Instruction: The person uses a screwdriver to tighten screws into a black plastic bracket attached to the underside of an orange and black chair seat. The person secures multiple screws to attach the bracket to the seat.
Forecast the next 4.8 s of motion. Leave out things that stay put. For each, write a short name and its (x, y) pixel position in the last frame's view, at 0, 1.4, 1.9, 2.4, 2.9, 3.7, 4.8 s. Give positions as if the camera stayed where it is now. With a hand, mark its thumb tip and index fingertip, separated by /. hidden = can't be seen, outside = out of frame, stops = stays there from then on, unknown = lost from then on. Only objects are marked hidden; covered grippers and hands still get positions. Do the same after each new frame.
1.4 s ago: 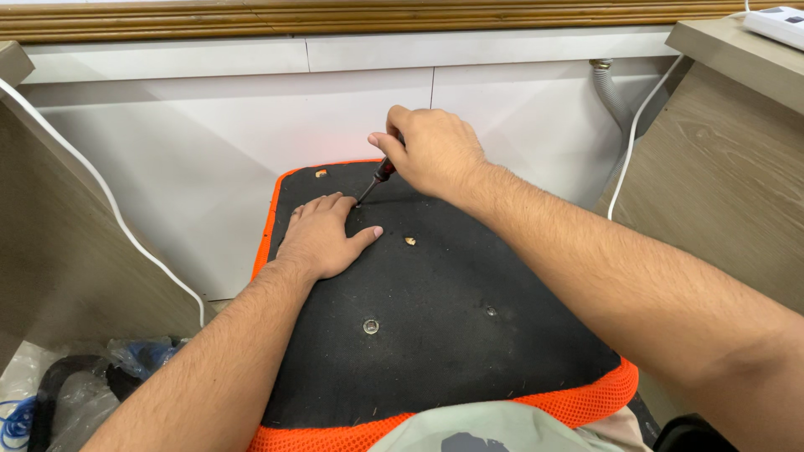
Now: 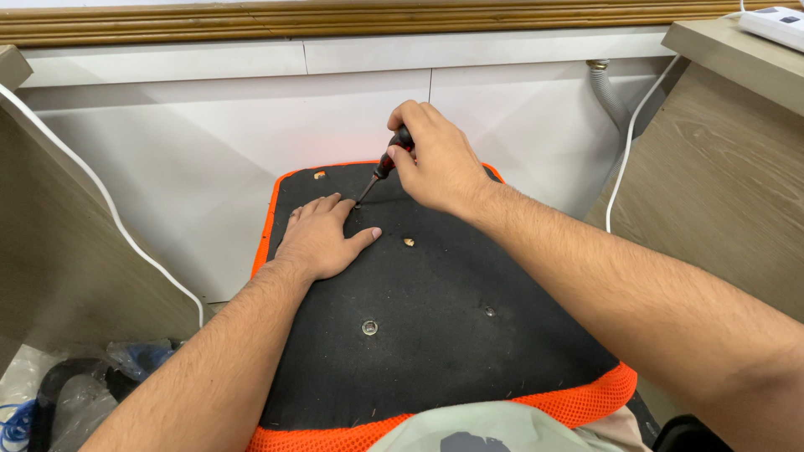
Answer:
red and black screwdriver: (386, 164) (414, 172) (426, 207) (427, 209) (421, 209) (425, 212) (413, 196)
left hand: (376, 232)/(347, 202) (377, 232)/(351, 202) (383, 236)/(355, 205) (383, 220)/(354, 201) (370, 207)/(360, 206) (375, 219)/(365, 213) (360, 224)/(371, 210)
right hand: (394, 148)/(396, 128) (429, 157)/(442, 156) (449, 201)/(450, 202) (446, 203)/(449, 198) (439, 203)/(443, 197) (434, 217)/(443, 213) (423, 198)/(431, 194)

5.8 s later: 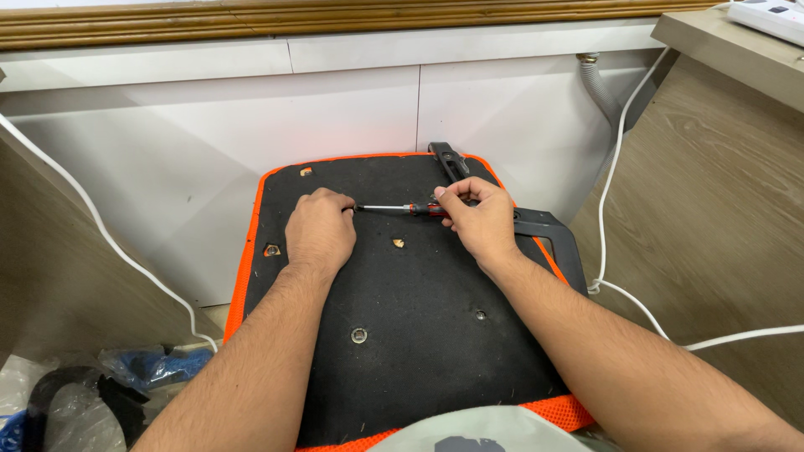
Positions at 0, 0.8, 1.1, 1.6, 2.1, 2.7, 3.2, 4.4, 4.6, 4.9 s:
red and black screwdriver: (418, 208) (415, 207) (415, 210) (408, 211) (412, 208) (410, 202) (410, 199) (404, 201) stops
right hand: (438, 190)/(442, 199) (429, 196)/(435, 199) (428, 197)/(433, 204) (424, 195)/(429, 200) (419, 211)/(436, 205) (426, 195)/(442, 196) (429, 187)/(439, 188) (419, 199)/(429, 179) (420, 193)/(431, 181) (414, 197)/(415, 190)

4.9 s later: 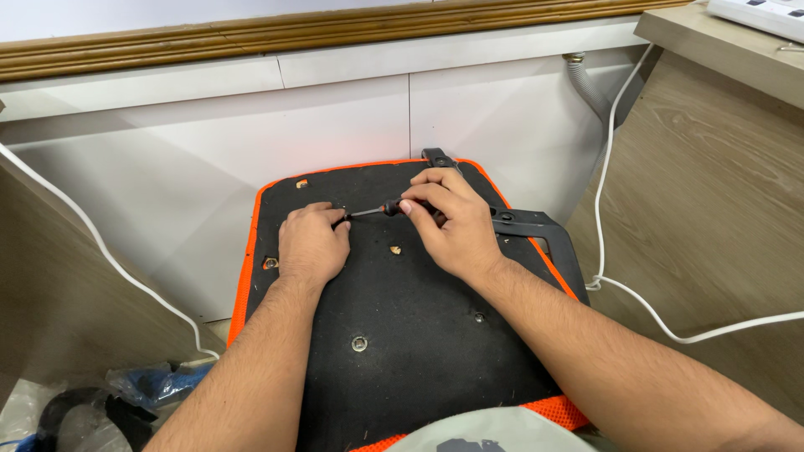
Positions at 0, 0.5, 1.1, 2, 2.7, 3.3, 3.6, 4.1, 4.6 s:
red and black screwdriver: (396, 208) (397, 206) (397, 209) (397, 207) (398, 207) (391, 211) (400, 208) (394, 224) (393, 225)
right hand: (407, 205)/(406, 197) (415, 200)/(423, 184) (407, 203)/(418, 189) (409, 202)/(419, 179) (415, 213)/(415, 189) (403, 214)/(414, 192) (417, 208)/(423, 193) (406, 237)/(412, 221) (405, 237)/(410, 221)

